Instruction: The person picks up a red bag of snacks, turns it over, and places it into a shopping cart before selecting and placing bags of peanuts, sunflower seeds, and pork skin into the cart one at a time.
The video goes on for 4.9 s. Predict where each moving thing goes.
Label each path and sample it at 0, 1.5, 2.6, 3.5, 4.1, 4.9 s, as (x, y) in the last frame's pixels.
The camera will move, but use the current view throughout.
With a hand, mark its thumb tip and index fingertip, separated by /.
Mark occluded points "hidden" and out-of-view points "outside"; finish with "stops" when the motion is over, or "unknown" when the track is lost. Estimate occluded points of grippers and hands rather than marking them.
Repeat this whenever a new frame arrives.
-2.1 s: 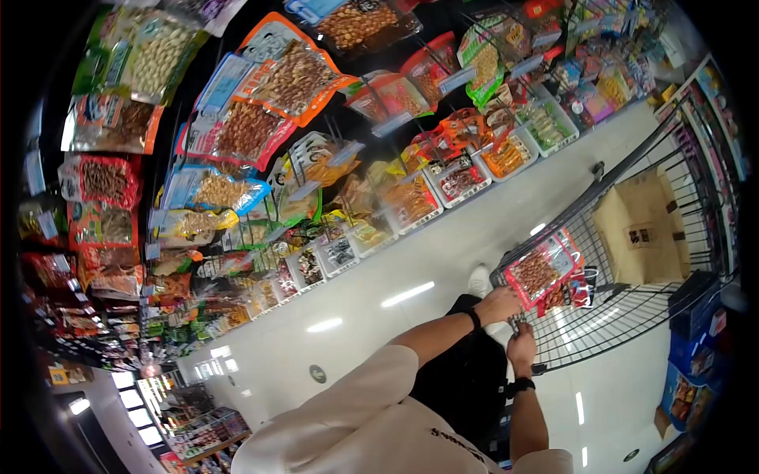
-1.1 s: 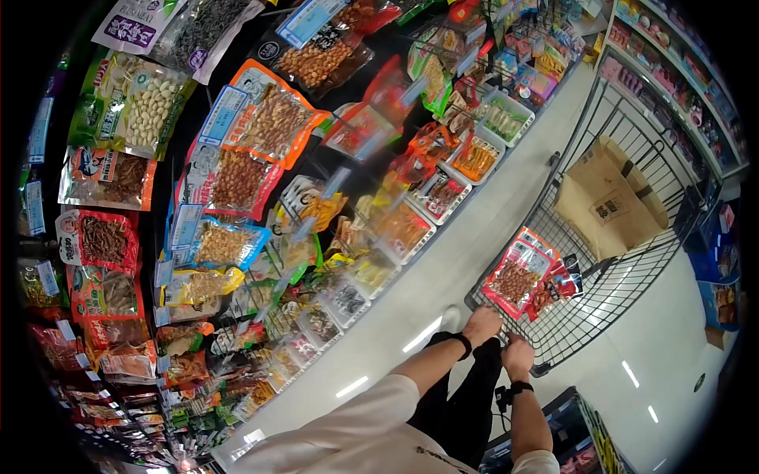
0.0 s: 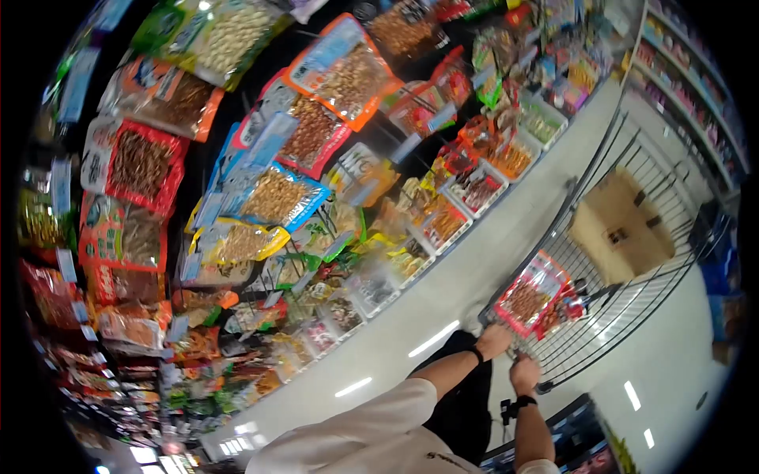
black wire shopping cart: (591, 267) (582, 279) stops
yellow-edged bag of peanuts: (241, 242) (241, 242) (238, 286) (307, 373) (312, 400) (280, 425)
left hand: (504, 343)/(503, 341) (289, 327)/(288, 320) (225, 308)/(232, 301) (273, 368)/(292, 361) (300, 427)/(298, 407) (274, 441)/(275, 426)
right hand: (519, 363)/(518, 354) (388, 309)/(391, 304) (258, 291)/(265, 281) (325, 387)/(330, 373) (341, 401)/(344, 383) (287, 435)/(286, 411)

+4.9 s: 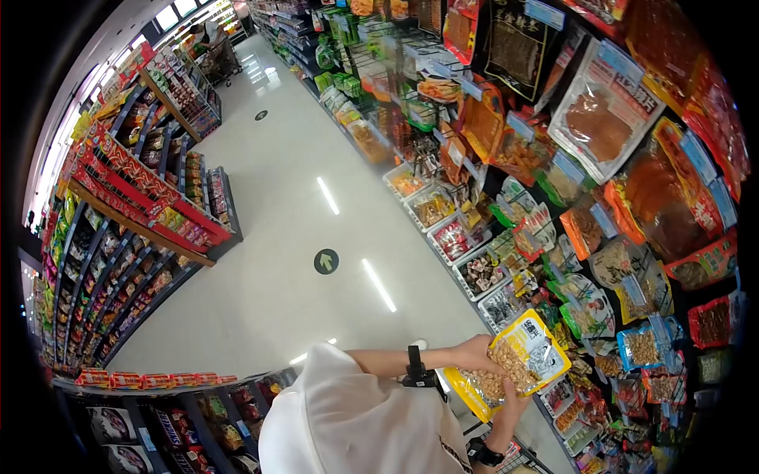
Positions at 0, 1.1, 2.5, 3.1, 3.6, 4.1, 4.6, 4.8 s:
yellow-edged bag of peanuts: (510, 365) (509, 472) outside outside outside outside (487, 472) (495, 467)
left hand: (501, 371)/(506, 357) outside/(517, 468) outside outside outside outside (500, 469)/(511, 465) (507, 466)/(519, 464)
right hand: (506, 381)/(523, 370) outside outside outside outside outside outside (484, 471)/(482, 473)

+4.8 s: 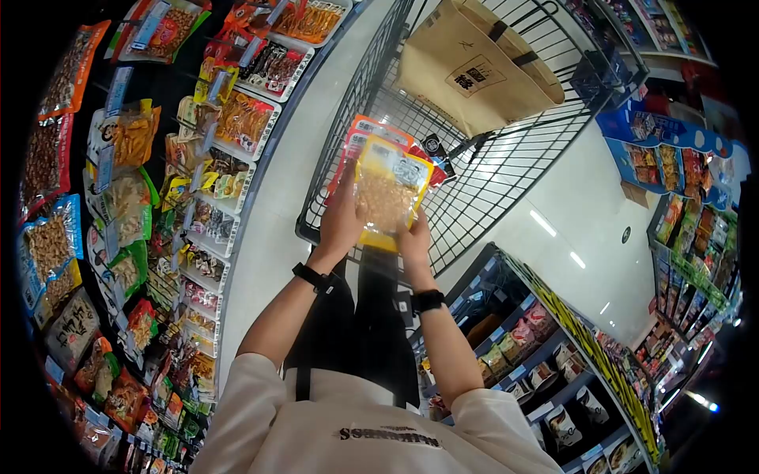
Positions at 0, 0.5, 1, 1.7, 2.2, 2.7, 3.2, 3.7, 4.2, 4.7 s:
black wire shopping cart: (445, 124) (445, 124) (433, 126) (452, 123) (458, 112) (468, 99) stops
yellow-edged bag of peanuts: (389, 192) (368, 181) (368, 181) (368, 181) (368, 181) (368, 181) (368, 181) (368, 181) (368, 181) hidden
blue-edged bag of peanuts: (51, 243) (51, 243) (51, 243) (51, 243) (51, 243) (51, 243) (49, 237) (68, 267) (110, 339) (298, 440)
left hand: (363, 206)/(356, 175) (348, 215)/(347, 209) (340, 224)/(342, 221) (296, 282)/(297, 279) (241, 328)/(245, 324) (101, 357)/(99, 345) (55, 300)/(46, 290) (64, 326)/(72, 330) (103, 388)/(111, 386) outside
right hand: (399, 219)/(410, 205) (375, 215)/(377, 203) (374, 258)/(377, 252) (399, 288)/(403, 275) (398, 294)/(407, 276) (207, 293)/(209, 276) unknown

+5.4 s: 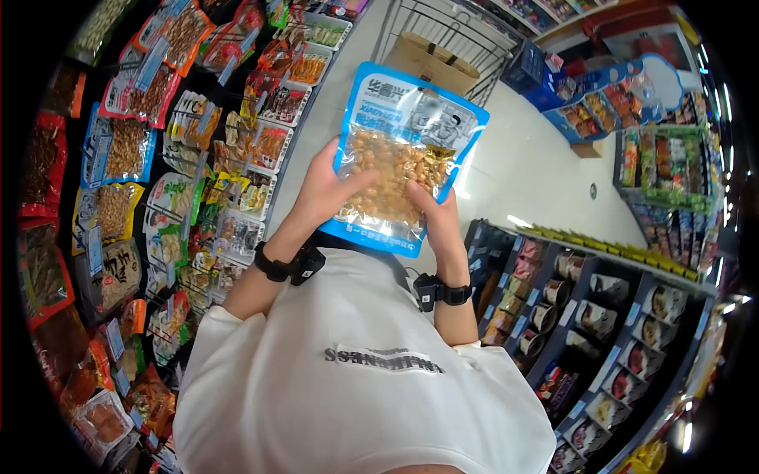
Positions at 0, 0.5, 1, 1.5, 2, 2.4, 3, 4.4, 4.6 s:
blue-edged bag of peanuts: (401, 160) (352, 122) (373, 99) (420, 100) (435, 104) (444, 126) (461, 132) (478, 134) (476, 135)
left hand: (377, 172)/(372, 142) (326, 134)/(316, 107) (342, 107)/(322, 75) (393, 108)/(376, 72) (407, 103)/(394, 75) (427, 122)/(426, 104) (425, 127)/(432, 103) (444, 132)/(441, 111) (447, 135)/(442, 114)
right hand: (411, 183)/(410, 167) (352, 150)/(357, 142) (369, 131)/(375, 123) (418, 127)/(419, 122) (437, 134)/(438, 127) (478, 149)/(468, 122) (512, 155)/(485, 121) (513, 169)/(506, 146) (510, 172)/(504, 152)

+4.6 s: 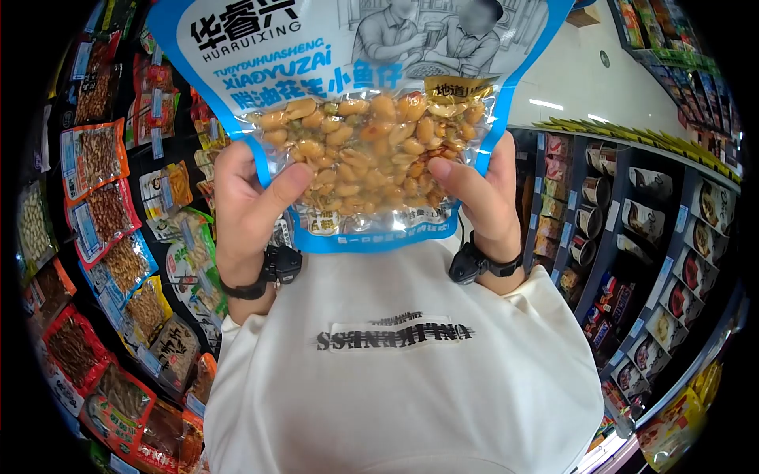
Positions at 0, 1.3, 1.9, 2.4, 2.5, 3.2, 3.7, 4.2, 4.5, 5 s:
blue-edged bag of peanuts: (368, 118) (350, 112) (341, 117) (353, 112) (354, 111) (344, 104) (346, 103) (344, 94) (366, 53) (310, 59)
left hand: (304, 172)/(297, 132) (287, 146)/(288, 107) (283, 150)/(285, 106) (284, 131)/(294, 94) (283, 132)/(293, 95) (302, 152)/(299, 109) (301, 155)/(299, 117) (287, 128)/(285, 94) (331, 126)/(275, 47) (247, 103)/(301, 77)
right hand: (433, 162)/(418, 125) (407, 143)/(394, 121) (409, 129)/(387, 103) (428, 121)/(397, 98) (427, 122)/(397, 98) (417, 136)/(423, 68) (415, 141)/(422, 72) (424, 119)/(421, 71) (420, 119)/(423, 68) (351, 216)/(305, 148)

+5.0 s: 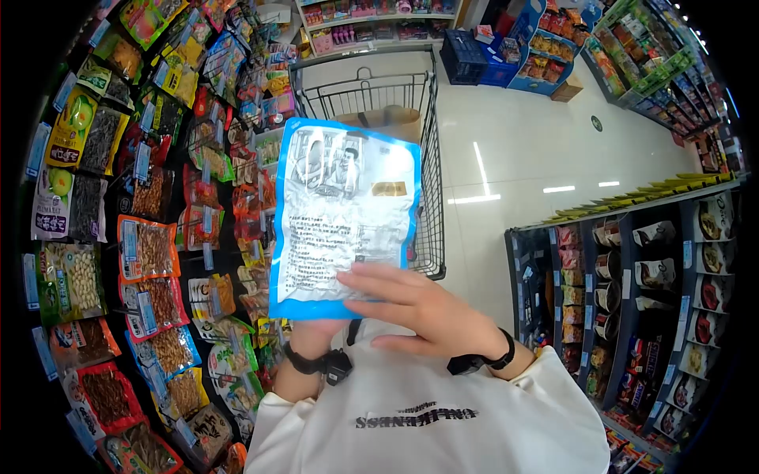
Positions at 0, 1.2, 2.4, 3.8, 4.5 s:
black wire shopping cart: (370, 136) (370, 136) (370, 136) (329, 249) (328, 316)
blue-edged bag of peanuts: (344, 219) (399, 283) (374, 262) (387, 248) (387, 248)
left hand: (301, 254)/(339, 235) (381, 270)/(380, 266) (373, 273)/(369, 268) (366, 304)/(362, 295) (372, 345)/(360, 329)
right hand: (381, 341)/(351, 302) (410, 271)/(412, 274) (392, 274)/(393, 270) (425, 308)/(423, 280) (425, 348)/(425, 320)

